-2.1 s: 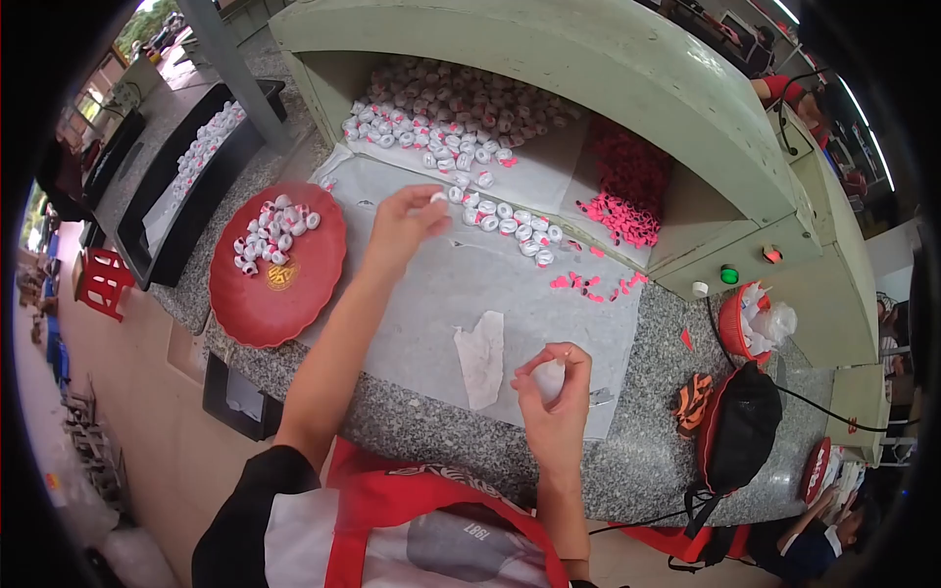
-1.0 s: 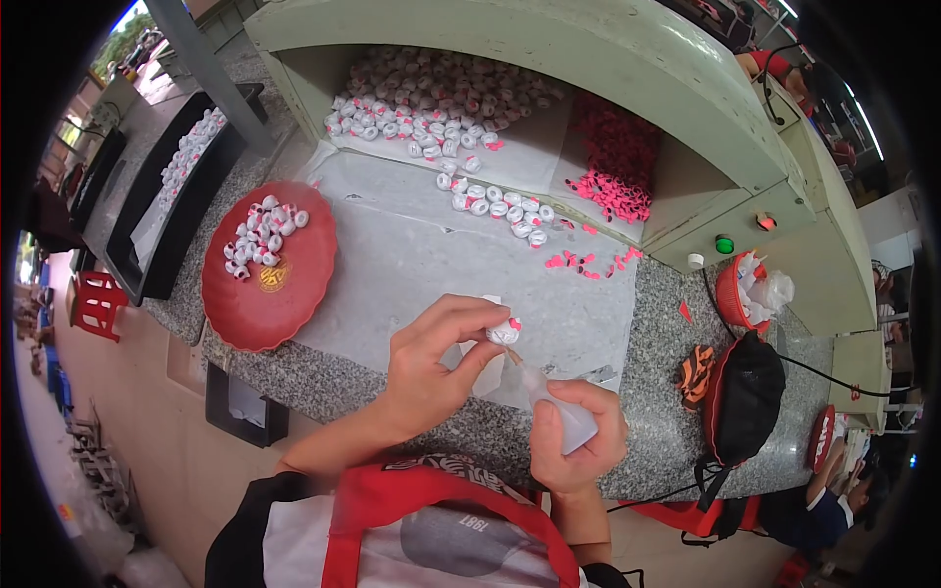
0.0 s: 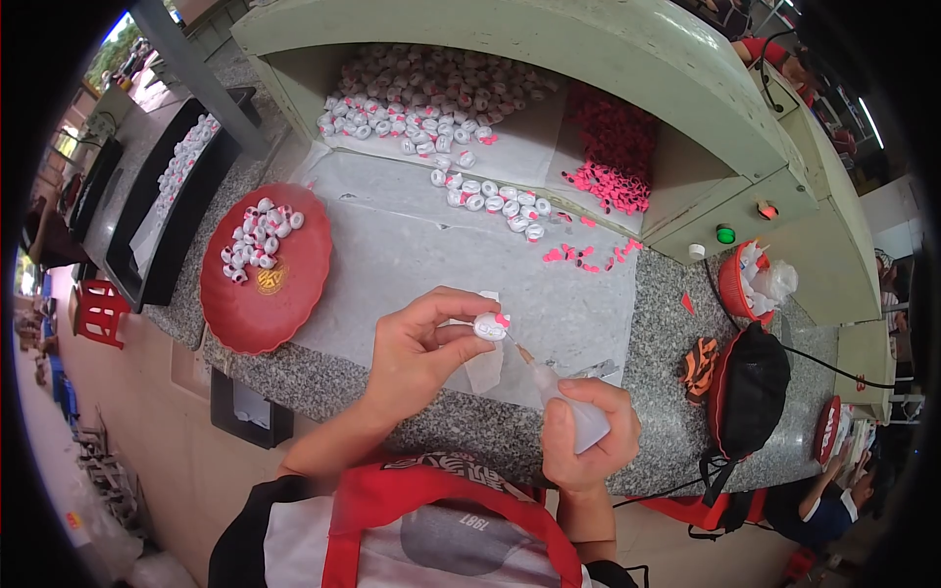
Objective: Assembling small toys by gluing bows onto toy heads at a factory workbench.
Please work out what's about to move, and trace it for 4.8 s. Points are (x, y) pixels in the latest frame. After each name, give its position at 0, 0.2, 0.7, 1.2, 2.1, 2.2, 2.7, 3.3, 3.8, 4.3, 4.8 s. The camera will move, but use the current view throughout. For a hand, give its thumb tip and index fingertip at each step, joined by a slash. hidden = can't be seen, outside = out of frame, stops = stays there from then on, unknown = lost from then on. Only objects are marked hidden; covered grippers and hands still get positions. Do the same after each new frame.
translucent glue bottle: (573, 420) (574, 421) (589, 261) (576, 343) (560, 358) (558, 355) (551, 356) (529, 345) (526, 330) (533, 347) (568, 419)
white toy head: (490, 326) (491, 328) (485, 326) (492, 318) (502, 329) (503, 329) (502, 335) (459, 341) (304, 254) (299, 243) (299, 243)
white toy head: hidden hidden hidden hidden hidden hidden hidden hidden hidden (437, 227) (490, 318)
small pink bow: hidden hidden hidden (536, 318) (513, 334) (513, 334) (499, 324) hidden hidden hidden hidden
left hand: (482, 343)/(491, 306) (482, 342)/(490, 307) (480, 344)/(486, 307) (491, 339)/(494, 300) (494, 342)/(505, 313) (495, 340)/(504, 313) (486, 334)/(491, 308) (463, 350)/(467, 327) (333, 239)/(329, 221) (432, 230)/(430, 218) (489, 338)/(492, 295)

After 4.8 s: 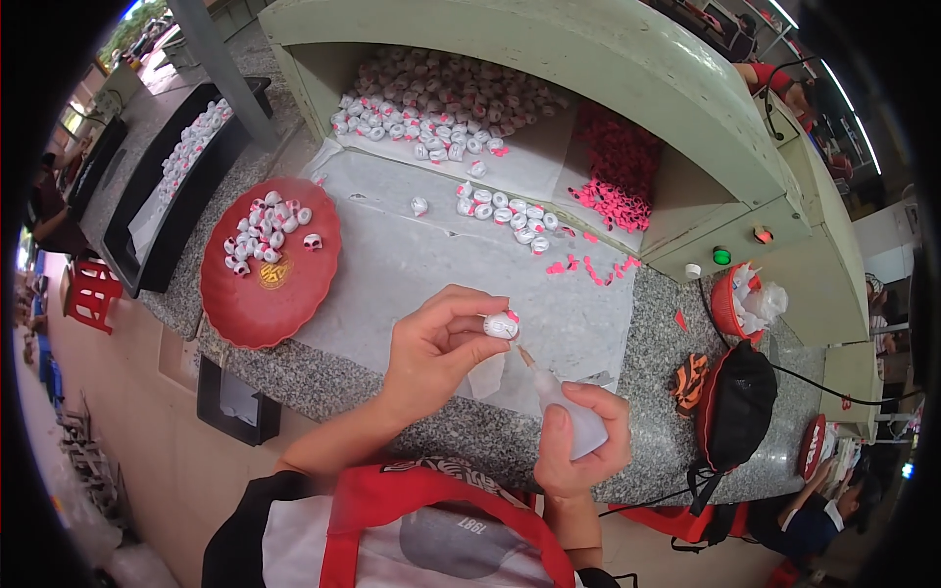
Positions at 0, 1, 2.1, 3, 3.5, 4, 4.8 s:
translucent glue bottle: (575, 423) (564, 415) (589, 324) (583, 318) (567, 356) (560, 364) (551, 366)
white toy head: (501, 325) (500, 326) (484, 316) (493, 325) (501, 321) (511, 334) (511, 338)
small pink bow: hidden hidden hidden (572, 314) (506, 340) (513, 341) (502, 330)
left hand: (499, 344)/(505, 303) (487, 342)/(498, 305) (479, 339)/(486, 300) (485, 342)/(492, 306) (492, 340)/(501, 307) (491, 351)/(505, 317) (489, 339)/(494, 317)
right hand: (551, 405)/(574, 385) (540, 398)/(558, 381) (571, 317)/(582, 309) (574, 318)/(580, 309) (519, 342)/(527, 334) (512, 351)/(529, 331) (506, 355)/(518, 331)

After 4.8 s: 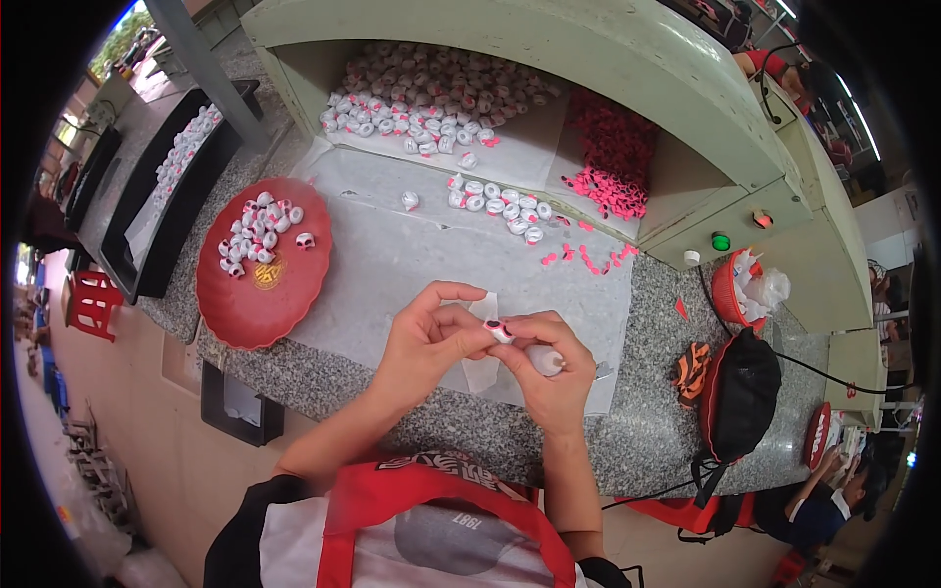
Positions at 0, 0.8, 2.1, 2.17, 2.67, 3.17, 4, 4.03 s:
translucent glue bottle: (545, 359) (484, 334) (592, 398) (592, 377) (573, 346) (559, 335) (572, 414) (572, 415)
white toy head: (498, 331) (338, 261) (299, 226) (299, 226) (299, 226) hidden hidden hidden
white toy head: (410, 198) (410, 198) (483, 316) (482, 315) (488, 313) hidden hidden hidden
white toy head: (456, 198) (456, 198) (456, 198) (456, 198) (456, 198) (456, 198) (501, 320) (501, 320)
small pink bow: (494, 323) (345, 259) hidden hidden hidden hidden hidden hidden
left hand: (481, 332)/(485, 310) (352, 279)/(347, 254) (481, 335)/(484, 292) (481, 334)/(483, 290) (464, 308)/(484, 292) (370, 213)/(365, 193) (500, 337)/(501, 301) (498, 337)/(500, 301)
right hand: (499, 348)/(510, 324) (443, 330)/(455, 317) (586, 396)/(596, 359) (605, 381)/(602, 344) (577, 347)/(568, 313) (565, 341)/(556, 312) (553, 404)/(575, 380) (551, 404)/(573, 381)

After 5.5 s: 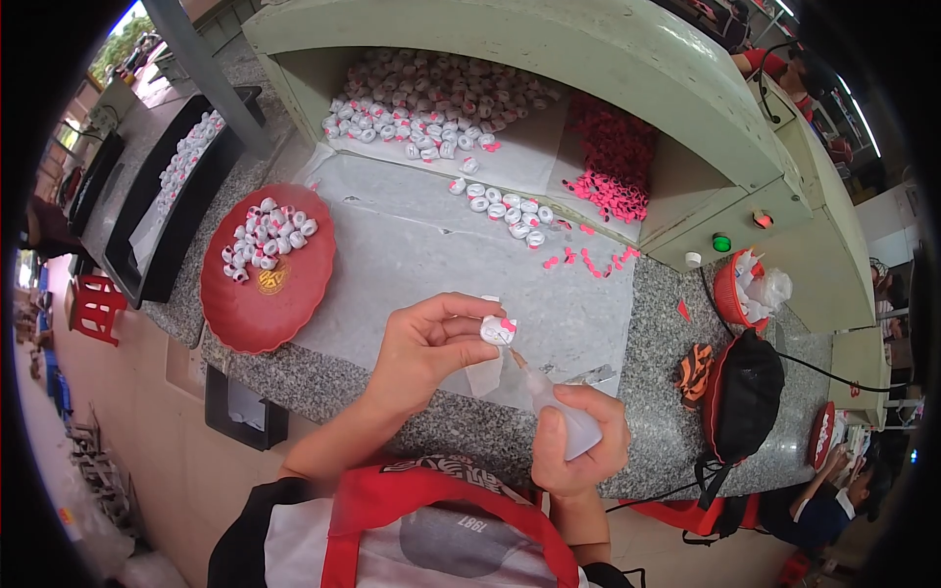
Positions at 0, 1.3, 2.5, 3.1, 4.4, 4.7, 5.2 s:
translucent glue bottle: (568, 425) (559, 352) (555, 373) (493, 336) (591, 423) (581, 421) (573, 426)
white toy head: (497, 331) (497, 319) (498, 359) (416, 304) hidden hidden hidden
white toy head: (457, 185) (457, 185) (457, 185) (457, 185) (498, 331) stops
left hand: (487, 351)/(493, 309) (495, 336)/(498, 300) (487, 367)/(494, 337) (396, 309)/(397, 288) (496, 343)/(504, 310) (495, 347)/(492, 309) (493, 347)/(492, 307)
right hand: (544, 407)/(570, 387) (519, 335)/(523, 327) (504, 365)/(516, 346) (455, 337)/(462, 330) (574, 406)/(597, 383) (561, 400)/(577, 384) (552, 399)/(566, 387)

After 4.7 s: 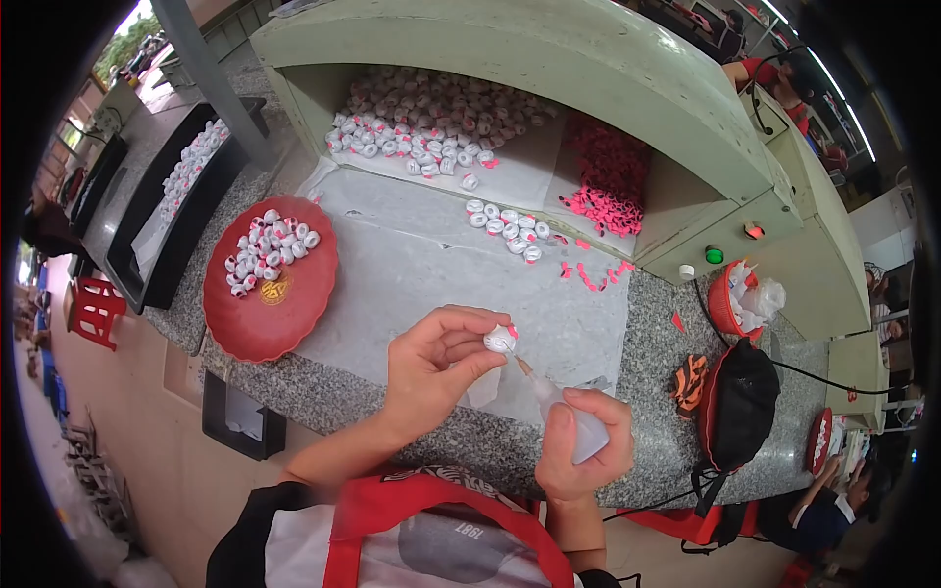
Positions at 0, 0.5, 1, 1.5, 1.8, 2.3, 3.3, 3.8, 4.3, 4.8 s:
translucent glue bottle: (578, 428) (570, 432) (569, 429) (579, 435) (578, 438) (590, 340) (601, 301) (585, 344) (555, 372) (552, 360)
small pink bow: hidden hidden hidden hidden hidden hidden (563, 295) (535, 333) (503, 351) (504, 342)
right hand: (558, 408)/(573, 393) (550, 407)/(563, 395) (548, 406)/(561, 395) (557, 409)/(576, 398) (555, 411)/(574, 402) (581, 336)/(592, 327) (573, 297)/(579, 289) (544, 340)/(545, 329) (508, 360)/(525, 351) (505, 353)/(510, 335)

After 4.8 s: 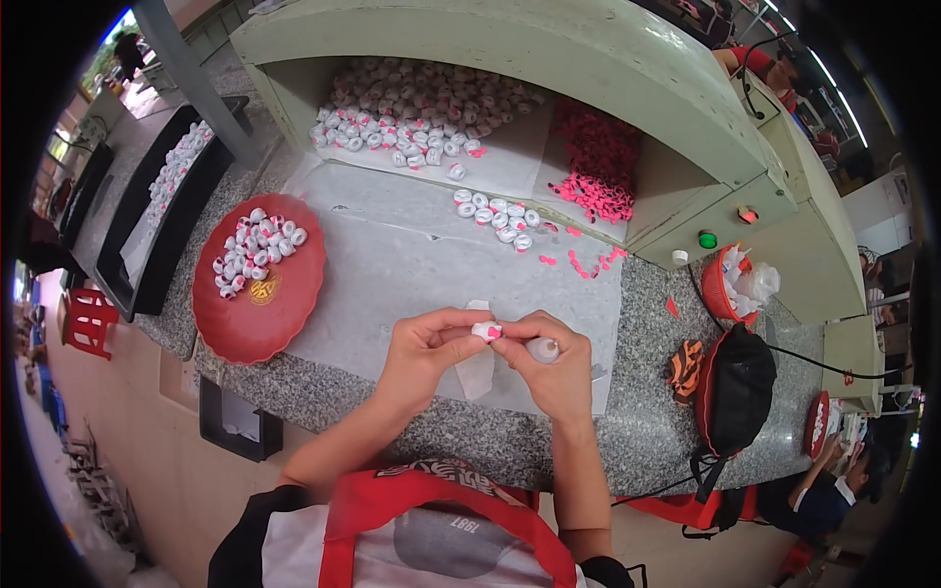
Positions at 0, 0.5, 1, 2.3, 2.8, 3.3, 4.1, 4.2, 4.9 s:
translucent glue bottle: (544, 350) (537, 355) (475, 338) (559, 420) (547, 414) (545, 412) (558, 425) (553, 419) (558, 339)
white toy head: (487, 331) (482, 348) (379, 292) hidden hidden hidden hidden hidden hidden
white toy head: (466, 209) (466, 209) (466, 209) (475, 324) (473, 329) (476, 329) (477, 331) (476, 330) (478, 316)
left hand: (479, 343)/(488, 317) (469, 358)/(474, 331) (367, 302)/(364, 280) (476, 344)/(473, 304) (473, 347)/(473, 308) (474, 347)/(475, 308) (472, 352)/(471, 309) (472, 352)/(472, 308) (478, 338)/(476, 304)
right hand: (495, 344)/(500, 326) (486, 358)/(492, 333) (437, 333)/(443, 326) (533, 406)/(552, 382) (520, 399)/(537, 379) (521, 397)/(536, 376) (535, 410)/(543, 390) (532, 402)/(541, 383) (515, 321)/(516, 316)

